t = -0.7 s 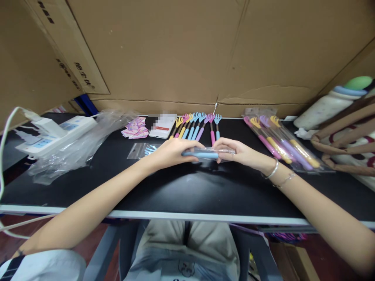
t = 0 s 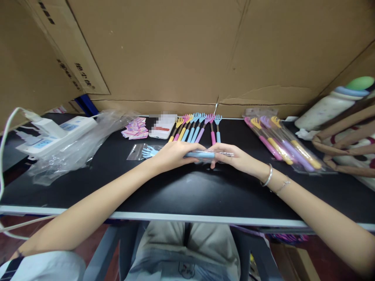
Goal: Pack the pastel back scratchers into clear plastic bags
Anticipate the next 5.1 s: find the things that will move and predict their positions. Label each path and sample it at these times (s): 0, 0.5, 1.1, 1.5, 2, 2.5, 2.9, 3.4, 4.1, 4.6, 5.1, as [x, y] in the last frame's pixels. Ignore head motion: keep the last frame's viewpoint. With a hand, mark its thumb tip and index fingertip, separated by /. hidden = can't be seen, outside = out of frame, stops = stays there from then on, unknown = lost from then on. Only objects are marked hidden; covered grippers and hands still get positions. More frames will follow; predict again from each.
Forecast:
blue back scratcher in clear bag: [184, 154] [183, 154] [181, 154] [181, 154] [182, 155] [184, 145] [200, 148] [208, 145] [204, 147] stops
left hand: [197, 161]/[205, 152] [198, 161]/[204, 147] [199, 154]/[198, 153] [199, 158]/[198, 153] [199, 161]/[199, 155] [205, 151]/[203, 146] [204, 149]/[204, 149] [202, 146]/[208, 144] [202, 159]/[198, 155] [203, 172]/[202, 164] [205, 173]/[200, 172]
right hand: [213, 155]/[206, 155] [213, 153]/[205, 151] [214, 156]/[209, 150] [213, 160]/[205, 147] [212, 162]/[205, 149] [215, 152]/[205, 149] [211, 161]/[204, 146] [220, 151]/[211, 148] [208, 157]/[213, 159] [212, 166]/[211, 167] [213, 170]/[210, 172]

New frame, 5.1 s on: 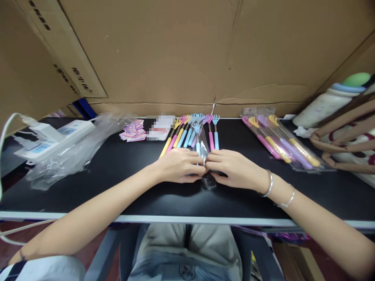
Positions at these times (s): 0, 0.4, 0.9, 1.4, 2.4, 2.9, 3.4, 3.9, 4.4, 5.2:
left hand: [203, 174]/[198, 173] [201, 171]/[198, 171] [194, 170]/[193, 171] [200, 166]/[196, 167] [199, 164]/[198, 161] [196, 161]/[198, 158] [195, 162]/[194, 161] [195, 164]/[192, 160] [199, 164]/[193, 161] [196, 161]/[193, 161]
right hand: [211, 170]/[208, 173] [211, 172]/[206, 174] [209, 179]/[208, 175] [207, 165]/[207, 167] [204, 162]/[205, 161] [207, 160]/[204, 160] [207, 163]/[206, 162] [209, 165]/[209, 162] [207, 164]/[210, 162] [211, 161]/[214, 163]

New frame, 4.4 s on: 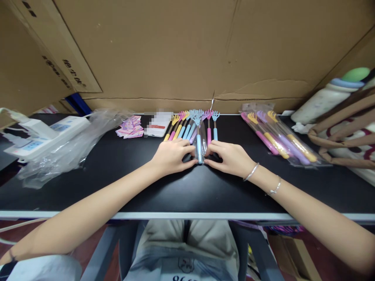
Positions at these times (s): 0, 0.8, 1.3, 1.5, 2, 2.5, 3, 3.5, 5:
left hand: [197, 160]/[191, 157] [194, 157]/[191, 157] [197, 158]/[193, 154] [196, 156]/[196, 153] [198, 157]/[192, 155] [201, 157]/[198, 148] [202, 158]/[201, 151] [201, 153]/[200, 147] [199, 146]/[198, 142]
right hand: [206, 160]/[208, 158] [210, 157]/[213, 159] [206, 159]/[210, 155] [208, 158]/[206, 155] [207, 158]/[209, 158] [204, 155]/[210, 157] [205, 155]/[207, 155] [201, 157]/[202, 154] [208, 150]/[209, 139]

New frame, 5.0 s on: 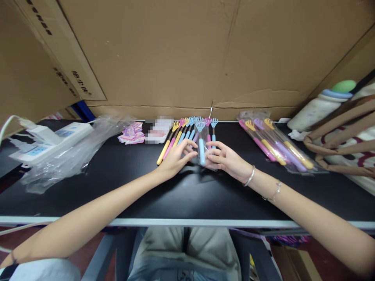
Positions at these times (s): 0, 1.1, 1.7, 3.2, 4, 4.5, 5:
blue back scratcher in clear bag: [202, 143] [188, 146] [191, 139] [203, 155] [251, 124] [286, 128] [285, 132]
left hand: [199, 153]/[197, 149] [189, 137]/[188, 137] [169, 127]/[168, 125] [182, 134]/[180, 133] [191, 156]/[199, 152] [190, 158]/[197, 157] [190, 158]/[197, 157]
right hand: [206, 157]/[208, 145] [207, 161]/[202, 155] [214, 149]/[214, 143] [211, 167]/[205, 165] [255, 128]/[244, 121] [290, 129]/[281, 124] unknown

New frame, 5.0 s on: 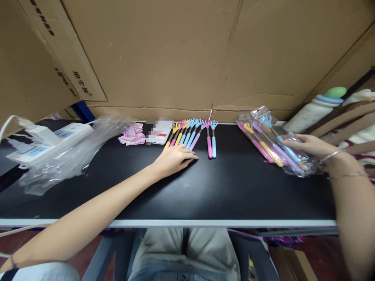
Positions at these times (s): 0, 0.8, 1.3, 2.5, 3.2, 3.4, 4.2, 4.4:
blue back scratcher in clear bag: [282, 135] [279, 144] [285, 144] stops

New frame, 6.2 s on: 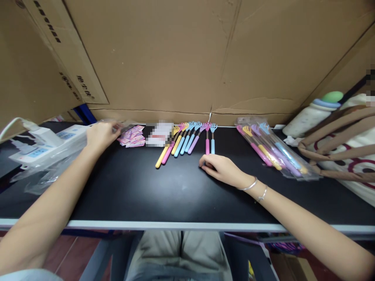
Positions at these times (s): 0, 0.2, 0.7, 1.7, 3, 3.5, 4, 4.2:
empty clear plastic bag: [79, 152] [78, 152] [94, 140] [177, 159] [180, 161] [188, 158] [195, 160] [196, 151]
left hand: [122, 131]/[121, 128] [121, 131]/[120, 129] [111, 111]/[107, 110] [208, 153]/[207, 151] [200, 152]/[198, 154] [197, 152]/[194, 154] [199, 160]/[196, 161] [201, 153]/[196, 154]
right hand: [205, 167]/[202, 168] [205, 167]/[202, 167] [204, 167]/[202, 168] [206, 156]/[205, 152] [214, 144]/[214, 147] [226, 137]/[226, 140] [236, 128]/[233, 131] [242, 124]/[235, 130]

